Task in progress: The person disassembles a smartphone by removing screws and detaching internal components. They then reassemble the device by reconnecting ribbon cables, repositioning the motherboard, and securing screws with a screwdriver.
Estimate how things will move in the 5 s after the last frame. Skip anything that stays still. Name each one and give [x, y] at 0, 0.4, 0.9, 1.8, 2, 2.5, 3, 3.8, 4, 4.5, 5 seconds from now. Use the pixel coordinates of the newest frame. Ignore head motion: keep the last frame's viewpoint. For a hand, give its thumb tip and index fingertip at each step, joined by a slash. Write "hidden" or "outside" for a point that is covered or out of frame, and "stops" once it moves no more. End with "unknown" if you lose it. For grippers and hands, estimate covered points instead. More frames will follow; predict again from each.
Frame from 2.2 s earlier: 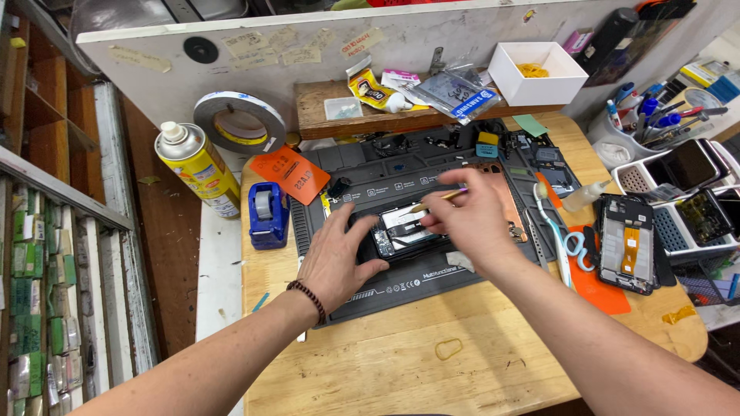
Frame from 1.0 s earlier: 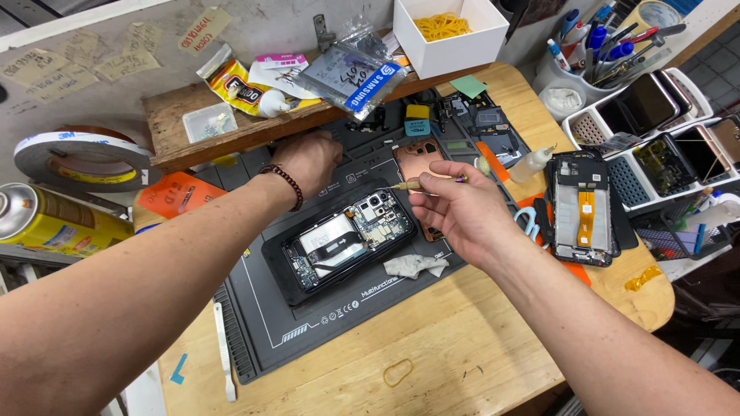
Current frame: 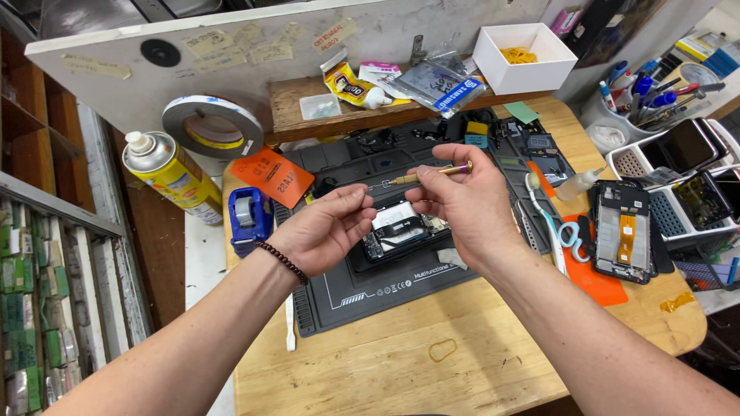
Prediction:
opened smartphone with exposed battery and motherboard: [405, 226] [405, 226] [405, 226] [392, 224] [387, 224] [383, 221] [394, 215] [426, 198] [431, 197] [428, 198] [420, 203]
gold precision screwdriver with purple cap: [429, 174] [410, 177] [411, 182] [404, 202] [399, 210] [396, 208] [384, 214] hidden hidden hidden hidden
left hand: [356, 191]/[362, 189] [346, 190]/[352, 187] [351, 193]/[355, 190] [359, 232]/[356, 193] [379, 261]/[355, 203] [377, 253]/[356, 207] stops
right hand: [425, 170]/[436, 152] [406, 173]/[417, 155] [405, 177]/[417, 158] [396, 210]/[393, 183] [395, 214]/[390, 191] [389, 212]/[386, 190] [369, 221]/[373, 197] [363, 216]/[360, 206] [364, 214]/[367, 203] [367, 219]/[371, 206] [367, 220]/[369, 199]

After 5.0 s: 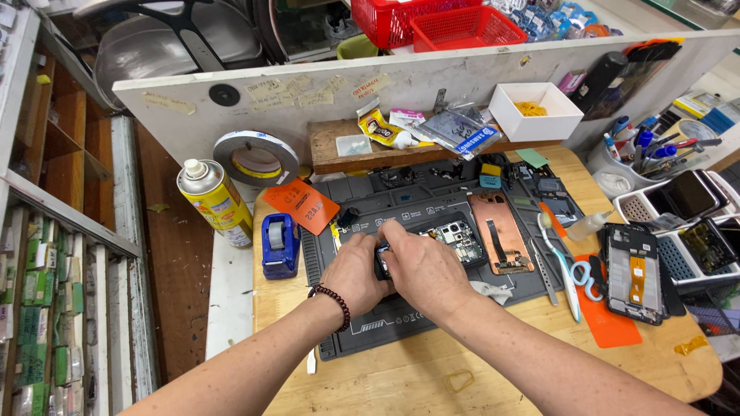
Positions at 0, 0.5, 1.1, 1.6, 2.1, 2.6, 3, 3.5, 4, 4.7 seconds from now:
opened smartphone with exposed battery and motherboard: [439, 242] [431, 262] stops
gold precision screwdriver with purple cap: hidden [487, 229] [488, 240] [491, 233] [464, 210] [456, 211] [457, 213] [458, 202] [446, 210] [434, 217]
left hand: [397, 287]/[378, 244] [379, 229]/[373, 224] [388, 211]/[388, 212] [381, 203]/[381, 206] [375, 207]/[382, 203] [387, 214]/[396, 211] [391, 218]/[399, 214] [392, 220]/[395, 214] [383, 223]/[388, 216] [383, 234]/[384, 229]
right hand: [388, 255]/[390, 236] [470, 228]/[476, 219] [489, 232]/[492, 229] [494, 225]/[495, 221] [469, 201]/[469, 195] [461, 203]/[461, 197] [455, 205]/[457, 196] [452, 196]/[454, 180] [444, 206]/[446, 187] [427, 215]/[431, 198]

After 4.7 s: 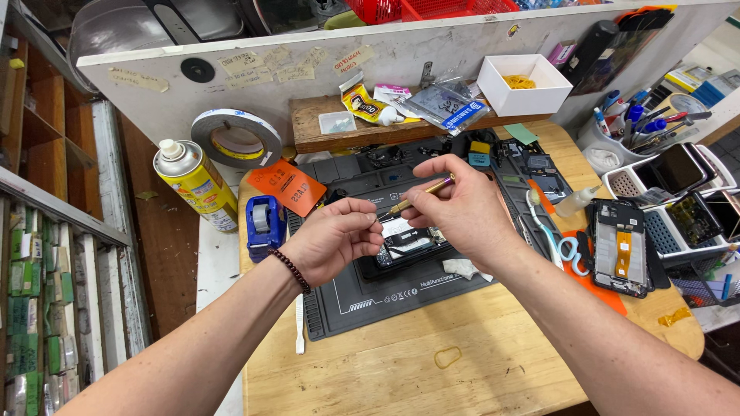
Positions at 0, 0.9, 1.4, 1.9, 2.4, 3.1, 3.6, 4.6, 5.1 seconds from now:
opened smartphone with exposed battery and motherboard: [412, 240] [399, 233] [399, 233] [400, 232] [400, 229] [399, 231] [398, 231] [421, 221] [420, 217]
gold precision screwdriver with purple cap: [420, 196] [408, 223] [406, 224] [403, 225] [386, 229] hidden hidden hidden hidden
left hand: [370, 215]/[371, 210] [390, 268]/[364, 214] [386, 268]/[366, 221] [387, 269]/[366, 221] [384, 268]/[367, 220] [385, 271]/[365, 222] stops
right hand: [413, 194]/[417, 177] [404, 232]/[401, 213] [403, 235]/[399, 216] [397, 234]/[393, 216] [380, 236]/[374, 216] [381, 237]/[377, 210] [389, 234]/[384, 207] [382, 237]/[378, 216] [379, 235]/[375, 218]

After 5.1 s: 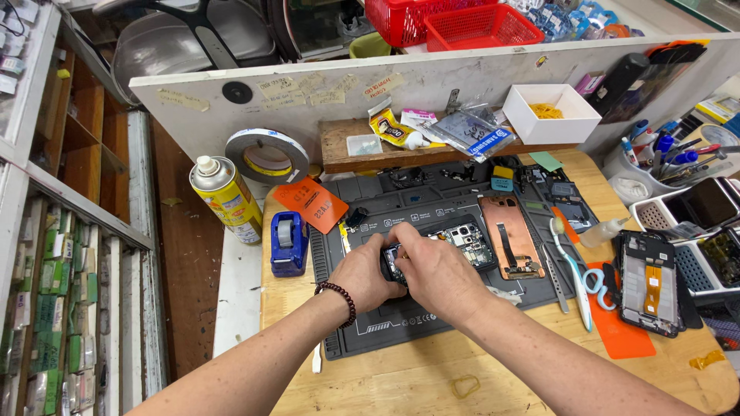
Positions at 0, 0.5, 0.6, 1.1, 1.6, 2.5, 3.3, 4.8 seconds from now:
opened smartphone with exposed battery and motherboard: [442, 243] [432, 254] [433, 256] [439, 258] [429, 253] [436, 244] [437, 243] [443, 248]
gold precision screwdriver with purple cap: hidden [491, 250] [502, 264] [518, 269] [505, 274] hidden hidden [543, 269]
left hand: [402, 295]/[385, 249] [401, 293]/[381, 244] [400, 294]/[380, 243] [425, 298]/[419, 246] [421, 289]/[398, 237] [444, 246]/[429, 233] [446, 264]/[437, 241] [452, 252]/[445, 247]
right hand: [400, 259]/[397, 241] [489, 241]/[504, 220] [507, 254]/[518, 233] [503, 279]/[504, 254] [496, 284]/[504, 283] [465, 247]/[448, 243] [456, 239]/[447, 227] [462, 233]/[452, 233]

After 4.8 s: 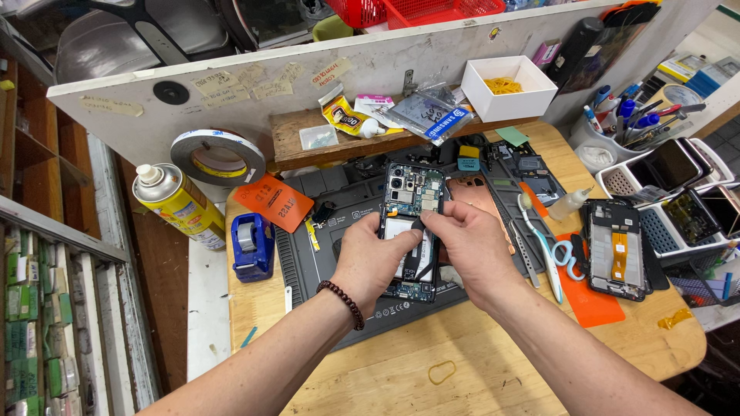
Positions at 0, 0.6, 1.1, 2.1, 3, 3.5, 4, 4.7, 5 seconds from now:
left hand: [419, 235]/[412, 230] [417, 232]/[411, 227] [413, 217]/[409, 221] [417, 225]/[408, 214] [416, 218]/[411, 214] [411, 215]/[409, 220] [408, 211]/[403, 212] [413, 215]/[403, 214] [414, 217]/[407, 217]

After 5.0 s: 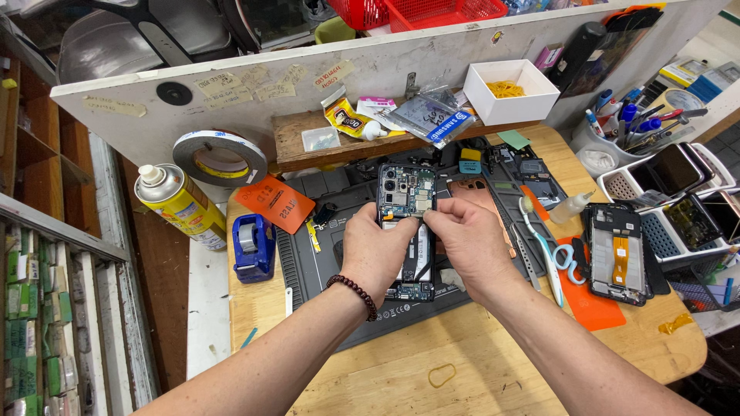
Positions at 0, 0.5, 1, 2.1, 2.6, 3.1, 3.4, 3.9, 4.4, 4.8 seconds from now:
opened smartphone with exposed battery and motherboard: [407, 231] [408, 236] [408, 235] [408, 236] [407, 237] [403, 238] [405, 238] [412, 251] [410, 245] [402, 238]
gold precision screwdriver with purple cap: [509, 246] hidden hidden hidden hidden hidden hidden hidden hidden [480, 288]
left hand: [415, 221]/[408, 220] [387, 213]/[401, 220] [394, 220]/[405, 226] [395, 220]/[406, 225] [391, 217]/[403, 220] [389, 220]/[399, 221] [394, 221]/[402, 223] [399, 219]/[403, 227] [423, 236]/[384, 210] [393, 273]/[385, 211]
right hand: [427, 213]/[420, 214] [425, 217]/[420, 217] [427, 217]/[419, 216] [426, 218]/[419, 216] [427, 213]/[418, 215] [420, 226]/[417, 228] [424, 221]/[419, 220] [410, 217]/[412, 205] [416, 215]/[418, 208] [465, 240]/[464, 239]

